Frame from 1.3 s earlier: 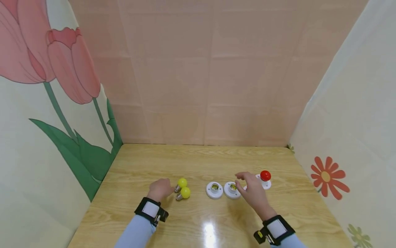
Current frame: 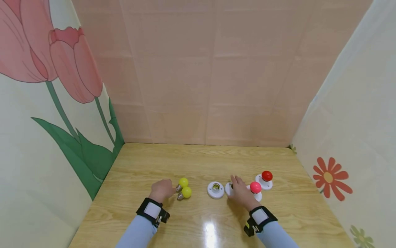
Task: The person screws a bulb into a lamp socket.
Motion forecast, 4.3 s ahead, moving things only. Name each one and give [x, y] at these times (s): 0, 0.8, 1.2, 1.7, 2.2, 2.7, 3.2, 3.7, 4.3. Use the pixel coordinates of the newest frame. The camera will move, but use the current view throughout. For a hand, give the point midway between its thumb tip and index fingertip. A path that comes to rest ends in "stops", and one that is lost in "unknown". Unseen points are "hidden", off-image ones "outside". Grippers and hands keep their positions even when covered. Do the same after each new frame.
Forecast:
white lamp socket: [230, 189] [229, 184] [220, 185] [214, 193] [213, 194] [213, 193] [213, 193] [212, 194] [214, 197]
yellow light bulb: [186, 193] [186, 193] [186, 193] [186, 193] [186, 193] [190, 192] [190, 191] [202, 179] [213, 183]
left hand: [183, 192] [183, 192] [184, 192] [183, 192] [193, 181] [200, 189] [198, 190] [214, 179] [225, 183]
right hand: [240, 186] [236, 185] [226, 184] [221, 193] stops

